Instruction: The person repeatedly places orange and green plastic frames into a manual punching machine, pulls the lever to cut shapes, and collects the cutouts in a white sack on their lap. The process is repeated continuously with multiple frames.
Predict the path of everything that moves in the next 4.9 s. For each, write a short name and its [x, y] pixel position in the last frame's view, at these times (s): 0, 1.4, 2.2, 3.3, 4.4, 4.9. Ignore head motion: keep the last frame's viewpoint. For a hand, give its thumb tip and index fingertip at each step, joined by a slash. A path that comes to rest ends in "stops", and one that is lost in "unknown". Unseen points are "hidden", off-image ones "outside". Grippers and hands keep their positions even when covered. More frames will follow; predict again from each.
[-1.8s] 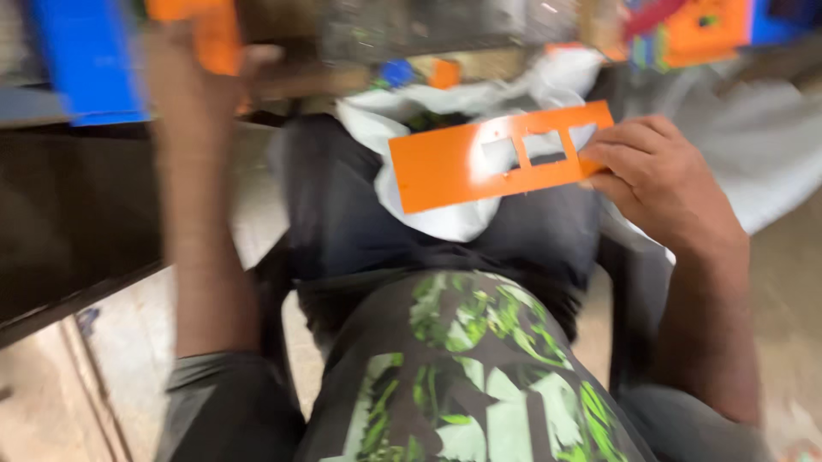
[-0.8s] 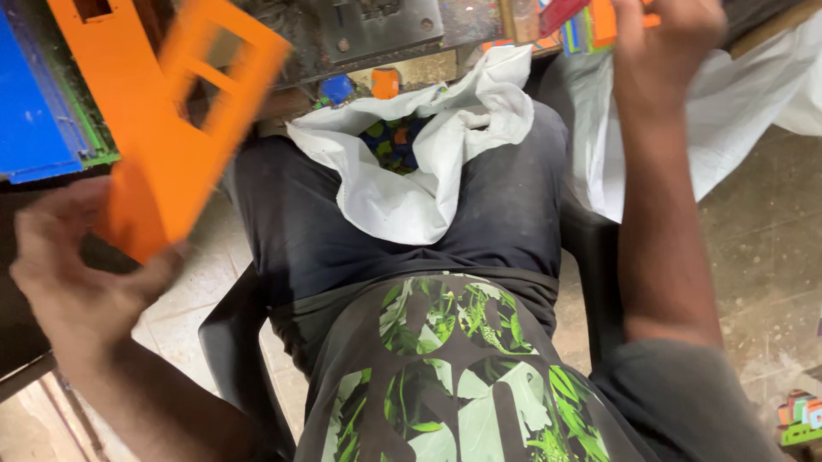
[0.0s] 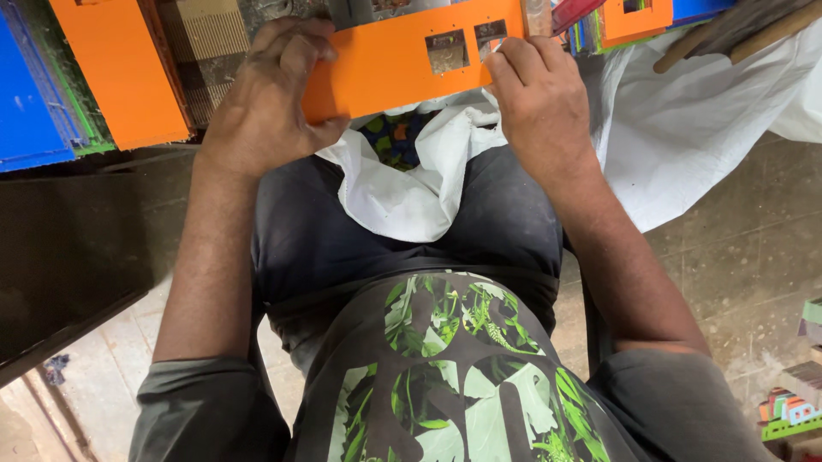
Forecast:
orange plastic frame with windows: [411, 59] [402, 11] [396, 19] [393, 18] [411, 43] [707, 47]
orange plastic frame with windows: [118, 58] [118, 58] [118, 58] [118, 58] [118, 58] [120, 18]
left hand: [342, 110]/[321, 54] [319, 48]/[308, 14] [312, 45]/[300, 6] [314, 46]/[296, 6] [319, 101]/[302, 66] [171, 94]/[97, 75]
right hand: [496, 86]/[494, 61] [518, 18]/[508, 3] [503, 17]/[501, 11] [511, 12]/[508, 3] [512, 69]/[497, 51] [674, 117]/[691, 107]

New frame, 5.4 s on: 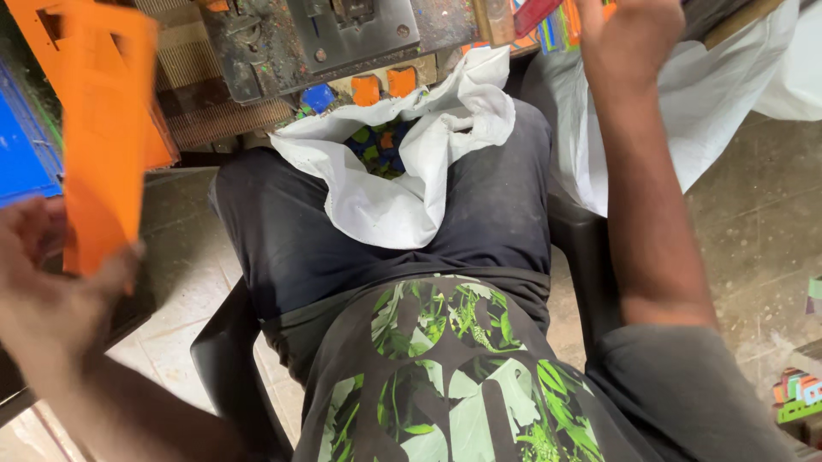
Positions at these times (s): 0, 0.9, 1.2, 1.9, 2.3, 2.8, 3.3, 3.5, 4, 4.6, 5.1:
orange plastic frame with windows: [105, 139] [384, 73] [372, 65] [351, 43] [352, 31] [356, 30] [361, 33] [362, 33] [364, 32] [364, 33] [375, 64]
left hand: [143, 241]/[52, 205] [315, 135]/[296, 78] [290, 134]/[263, 95] [283, 97]/[271, 65] [276, 76]/[263, 41] [284, 69]/[269, 39] [281, 72]/[263, 37] [282, 71]/[264, 37] [281, 70]/[265, 33] [280, 73]/[262, 34] [299, 127]/[292, 94]
right hand: outside [467, 92]/[460, 67] [463, 89]/[460, 61] [473, 45]/[455, 24] [480, 24]/[463, 13] [486, 27]/[469, 17] [472, 22]/[471, 20] [471, 22]/[470, 21] [470, 19]/[470, 15] [467, 22]/[469, 14] [472, 78]/[467, 67]

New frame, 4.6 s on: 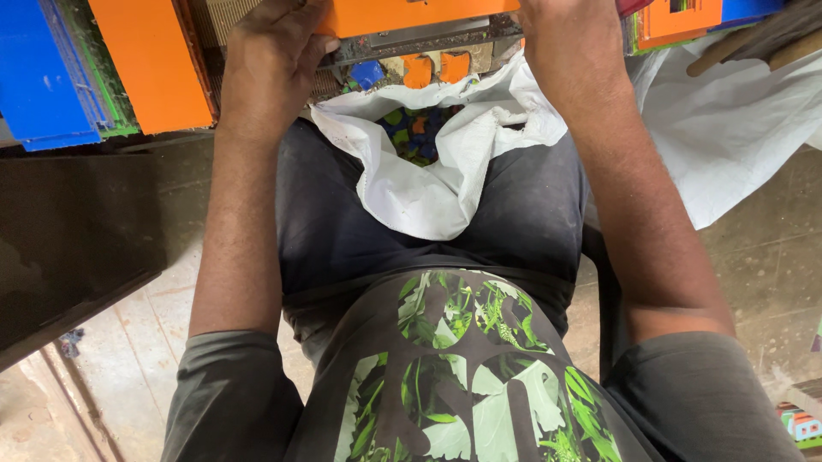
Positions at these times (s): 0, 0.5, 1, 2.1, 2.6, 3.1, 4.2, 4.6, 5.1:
orange plastic frame with windows: [424, 12] [433, 46] [494, 140] hidden hidden [678, 12] stops
orange plastic frame with windows: [152, 54] [152, 54] [174, 30] [220, 110] [328, 148] [432, 113] [442, 10] [439, 8] [426, 8]
left hand: [332, 44]/outside [343, 103]/[342, 67] [220, 69]/[129, 23] [212, 208]/[155, 171] [284, 235]/[241, 174] [342, 180]/[321, 124] [364, 30]/[338, 23] [367, 31]/[346, 18] [366, 30]/[314, 6]
right hand: [531, 13]/[535, 5] [531, 73]/[528, 61] [568, 192]/[579, 167] unknown

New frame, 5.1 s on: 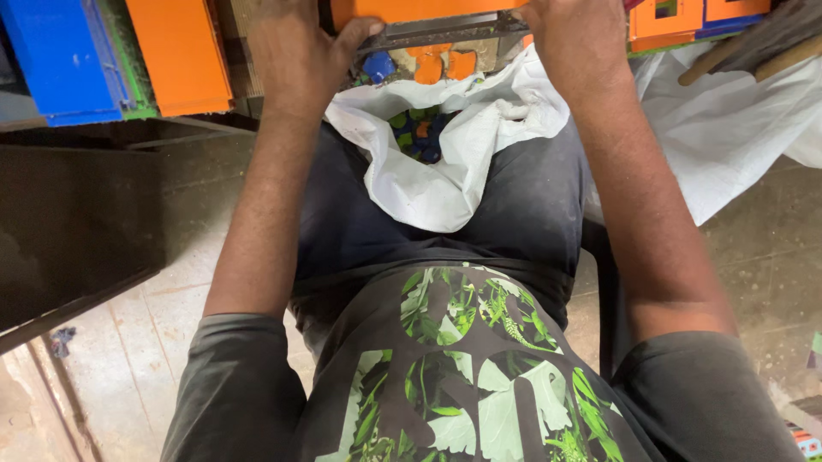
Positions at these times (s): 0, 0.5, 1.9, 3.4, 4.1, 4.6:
orange plastic frame with windows: [434, 8] [432, 4] [482, 162] hidden [741, 23] [741, 23]
orange plastic frame with windows: [180, 49] [180, 49] [180, 49] [452, 92] [446, 43] [437, 20]
left hand: [374, 29]/[324, 4] [374, 23]/[329, 21] [339, 132]/[310, 118] [358, 163]/[350, 89] [354, 105]/[328, 35] [342, 46]/[332, 22]
right hand: [527, 15]/[541, 9] [528, 15]/[538, 2] [551, 206]/[562, 178] [618, 95]/[637, 71] [525, 73]/[530, 40] [556, 23]/[540, 10]

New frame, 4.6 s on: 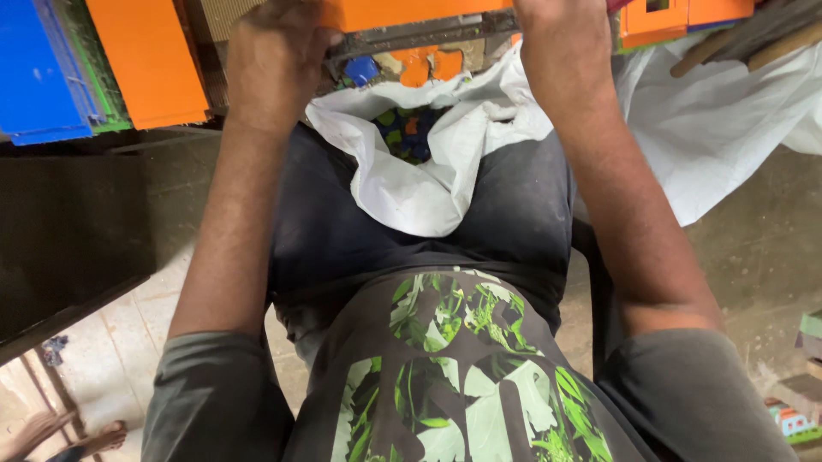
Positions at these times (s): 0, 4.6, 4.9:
orange plastic frame with windows: [417, 9] [668, 10] [648, 11]
orange plastic frame with windows: [148, 54] [210, 128] [419, 106]
left hand: [325, 38]/[314, 13] [192, 241]/[121, 200] [326, 182]/[301, 126]
right hand: [538, 12]/outside [696, 2]/outside [510, 139]/[512, 92]

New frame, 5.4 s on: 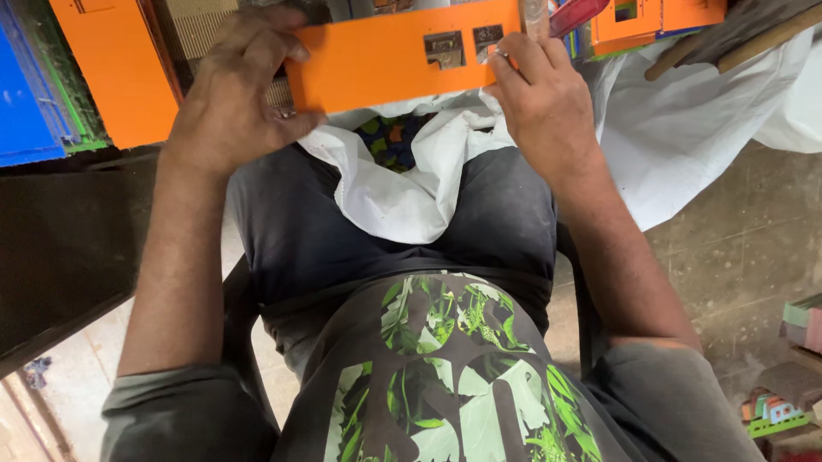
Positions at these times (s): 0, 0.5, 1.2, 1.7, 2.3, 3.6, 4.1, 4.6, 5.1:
orange plastic frame with windows: [408, 56] [391, 37] [388, 22] [375, 28] [373, 28] [366, 42] [703, 110] [652, 38] [625, 34]
orange plastic frame with windows: [118, 64] [118, 64] [118, 64] [118, 64] [118, 64] [118, 64] [124, 51] [120, 69] [329, 145]
left hand: [318, 109]/[297, 53] [309, 88]/[292, 63] [303, 53]/[292, 22] [308, 51]/[289, 18] [310, 50]/[283, 33] [312, 62]/[287, 42] [178, 120]/[93, 95] [161, 172]/[78, 137] [283, 224]/[238, 151]
right hand: [495, 94]/[497, 62] [493, 64]/[494, 31] [492, 23]/[492, 7] [489, 24]/[496, 12] [486, 30]/[497, 8] [489, 36]/[482, 11] [660, 207]/[685, 193] [665, 31]/[684, 30] unknown

